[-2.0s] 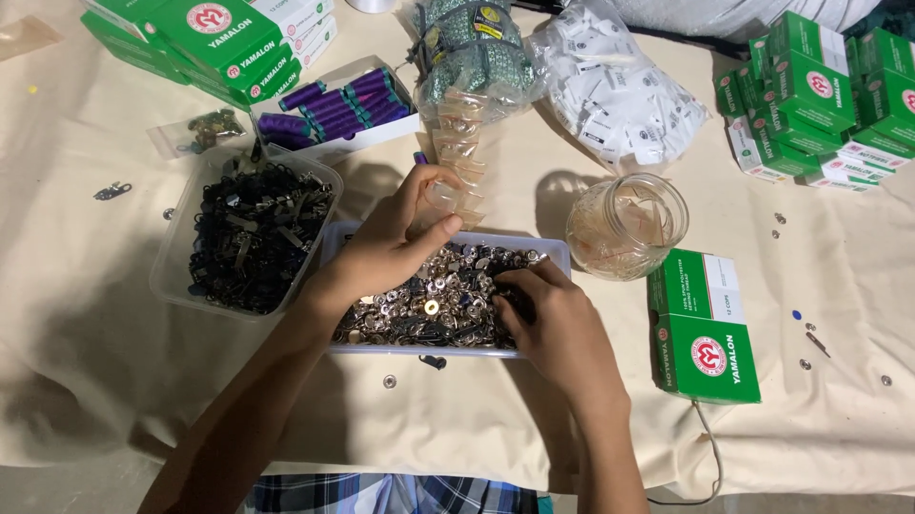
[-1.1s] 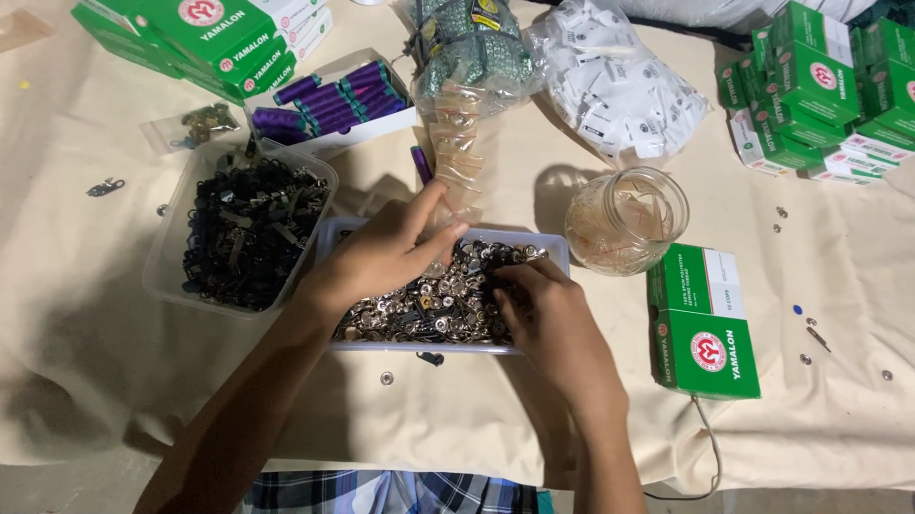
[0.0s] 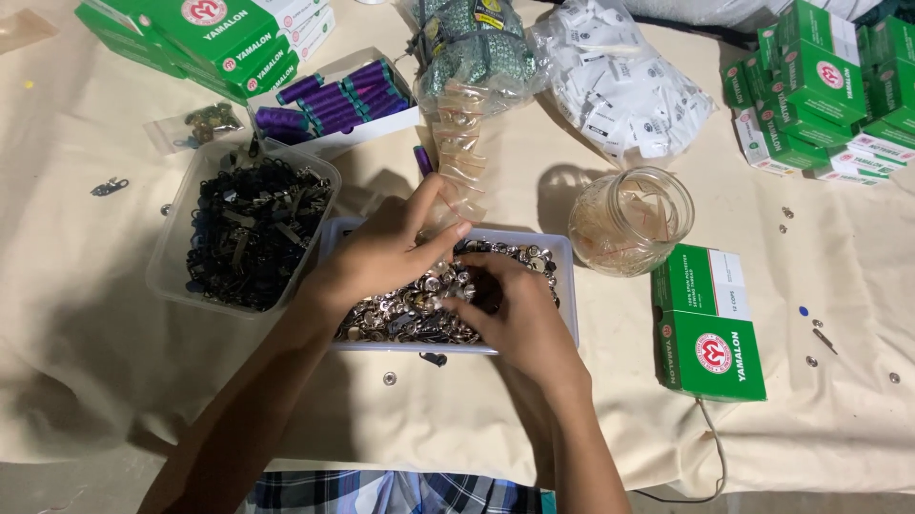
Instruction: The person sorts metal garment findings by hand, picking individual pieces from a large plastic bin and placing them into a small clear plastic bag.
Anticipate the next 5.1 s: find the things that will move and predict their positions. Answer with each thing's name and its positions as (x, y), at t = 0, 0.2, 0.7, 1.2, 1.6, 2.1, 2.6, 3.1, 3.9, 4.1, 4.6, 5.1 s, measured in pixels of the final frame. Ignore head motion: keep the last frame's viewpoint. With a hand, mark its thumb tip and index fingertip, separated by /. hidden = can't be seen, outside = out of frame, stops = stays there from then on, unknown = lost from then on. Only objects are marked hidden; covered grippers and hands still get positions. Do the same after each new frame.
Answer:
small clear plastic bag: (448, 214) (442, 215) (440, 224) (443, 223) (443, 218) (441, 213) (430, 201) (444, 234) (451, 249) stops
left hand: (455, 229)/(454, 203) (452, 230)/(451, 200) (457, 245)/(453, 200) (461, 251)/(465, 202) (459, 230)/(462, 203) (464, 237)/(460, 193) (454, 214)/(460, 209) (460, 247)/(457, 202) (452, 265)/(460, 247) (456, 262)/(463, 247) (460, 259)/(475, 234) (461, 260)/(476, 232)
right hand: (454, 303)/(460, 257) (463, 283)/(464, 257) (472, 296)/(471, 260) (483, 277)/(485, 253) (467, 290)/(459, 266) (490, 274)/(477, 263) (469, 282)/(468, 263) (479, 273)/(474, 268) (472, 277)/(468, 266) (470, 277)/(471, 258) (470, 277)/(464, 261) (471, 279)/(467, 267)

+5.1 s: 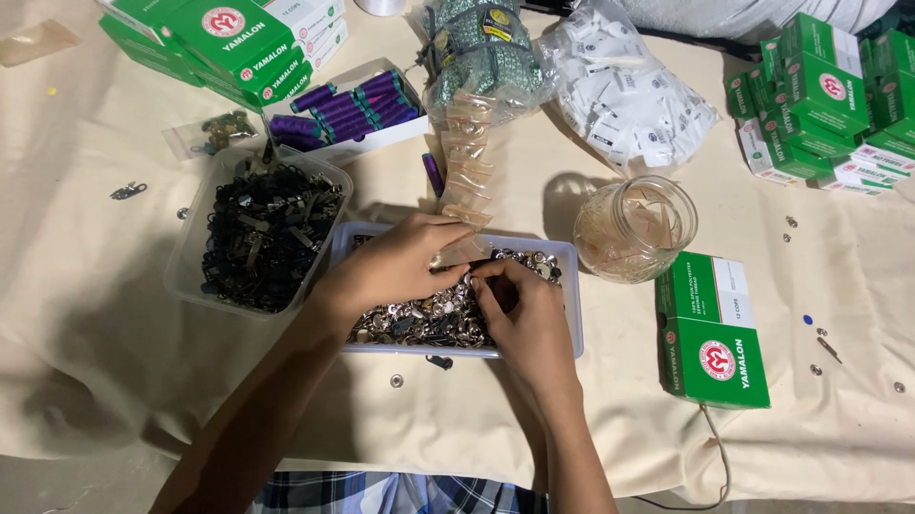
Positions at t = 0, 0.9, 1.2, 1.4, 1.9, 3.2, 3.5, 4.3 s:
small clear plastic bag: (460, 253) (463, 254) (469, 261) (470, 262) (453, 220) (452, 213) (454, 215) (471, 266)
left hand: (470, 266)/(484, 239) (481, 263)/(485, 239) (480, 275)/(488, 252) (488, 278)/(492, 254) (465, 225)/(467, 201) (454, 212)/(462, 203) (457, 220)/(464, 201) (483, 289)/(489, 247)
right hand: (479, 284)/(474, 273) (511, 264)/(504, 256) (515, 267)/(510, 260) (514, 265)/(509, 254) (469, 291)/(471, 267) (464, 290)/(452, 284) (459, 296)/(452, 284) (527, 270)/(522, 260)

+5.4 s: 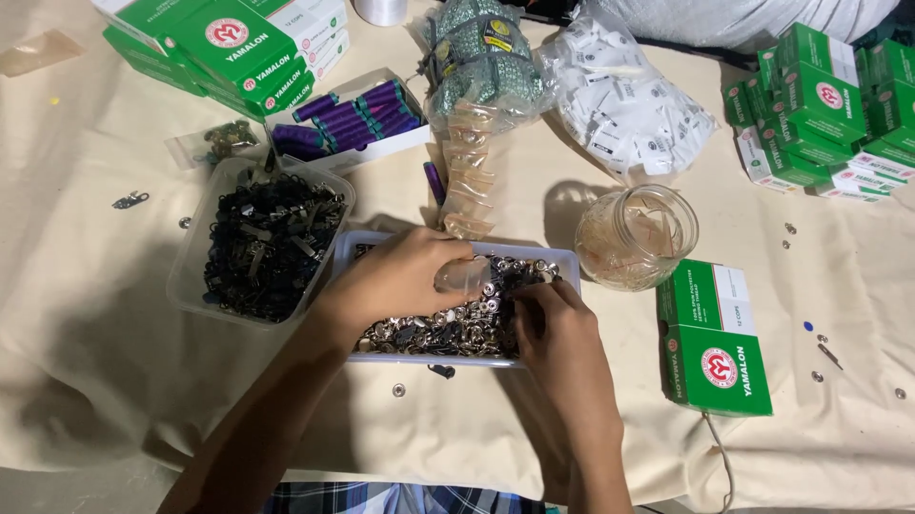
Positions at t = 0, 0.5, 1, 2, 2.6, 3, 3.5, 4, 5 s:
left hand: (479, 292)/(454, 280) (469, 308)/(477, 283) (458, 304)/(476, 284) (453, 291)/(470, 290) (463, 294)/(476, 281) (484, 300)/(485, 277) (485, 300)/(486, 283) (483, 310)/(494, 287) (483, 320)/(486, 284)
right hand: (518, 313)/(513, 299) (493, 320)/(492, 308) (505, 313)/(496, 302) (491, 326)/(494, 315) (502, 309)/(502, 301) (493, 300)/(507, 289) (483, 302)/(495, 275) (482, 300)/(497, 277) (491, 302)/(497, 292)

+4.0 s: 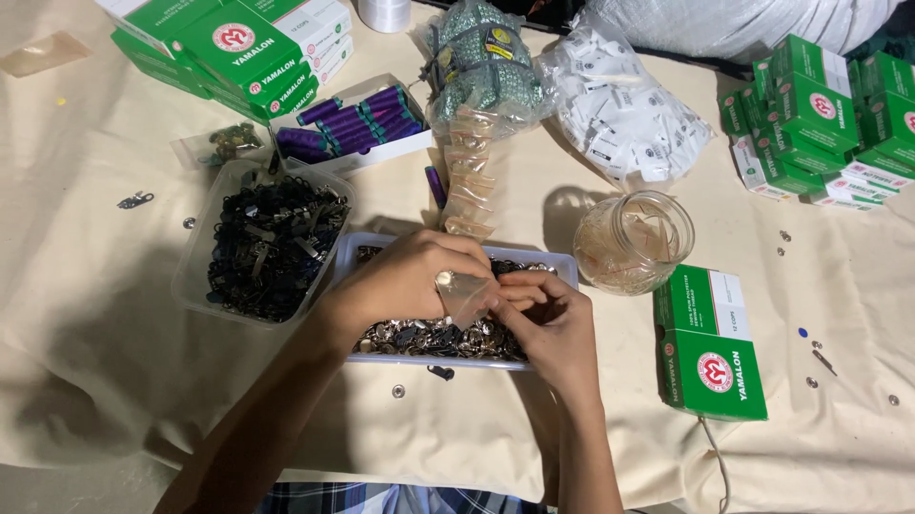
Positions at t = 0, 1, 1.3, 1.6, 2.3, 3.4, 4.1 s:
small clear plastic bag: (466, 296) (467, 294) (460, 262) (457, 256) (465, 266) (459, 287) (458, 279)
left hand: (484, 310)/(495, 288) (484, 320)/(487, 285) (489, 281)/(477, 256) (490, 277)/(485, 237) (484, 288)/(485, 256) (478, 314)/(482, 284) (483, 302)/(474, 280)
right hand: (483, 300)/(498, 278) (492, 302)/(498, 293) (504, 307)/(497, 293) (490, 319)/(485, 303) (506, 319)/(497, 308) (504, 303)/(501, 295) (501, 307)/(488, 292)

